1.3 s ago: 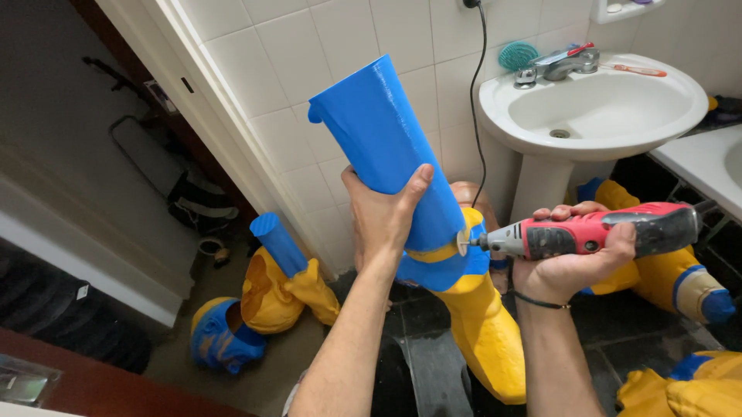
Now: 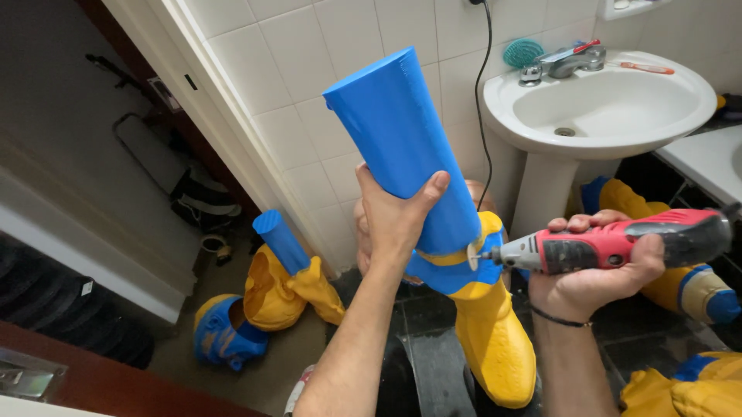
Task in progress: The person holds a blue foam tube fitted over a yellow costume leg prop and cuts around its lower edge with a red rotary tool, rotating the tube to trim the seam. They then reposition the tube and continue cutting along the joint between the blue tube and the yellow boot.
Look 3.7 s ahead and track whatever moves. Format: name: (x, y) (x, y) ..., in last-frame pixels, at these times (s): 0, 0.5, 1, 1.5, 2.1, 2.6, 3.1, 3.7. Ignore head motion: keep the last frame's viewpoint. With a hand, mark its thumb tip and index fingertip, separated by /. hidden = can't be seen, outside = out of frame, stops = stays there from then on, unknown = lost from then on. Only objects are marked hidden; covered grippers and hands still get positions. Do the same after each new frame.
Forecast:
red rotary tool: (605, 246) (610, 240) (593, 246) (573, 254) (563, 255) (576, 247) (563, 254) (580, 246)
left hand: (445, 175)/(385, 159) (449, 169)/(382, 153) (444, 165)/(377, 153) (444, 163)/(371, 154) (451, 168)/(375, 159) (448, 166)/(369, 159) (443, 167)/(367, 161) (443, 171)/(365, 162)
right hand: (657, 244)/(606, 225) (658, 240)/(606, 227) (636, 250)/(587, 230) (612, 260)/(576, 231) (599, 268)/(560, 239) (608, 259)/(573, 230) (597, 267)/(560, 237) (629, 251)/(582, 222)

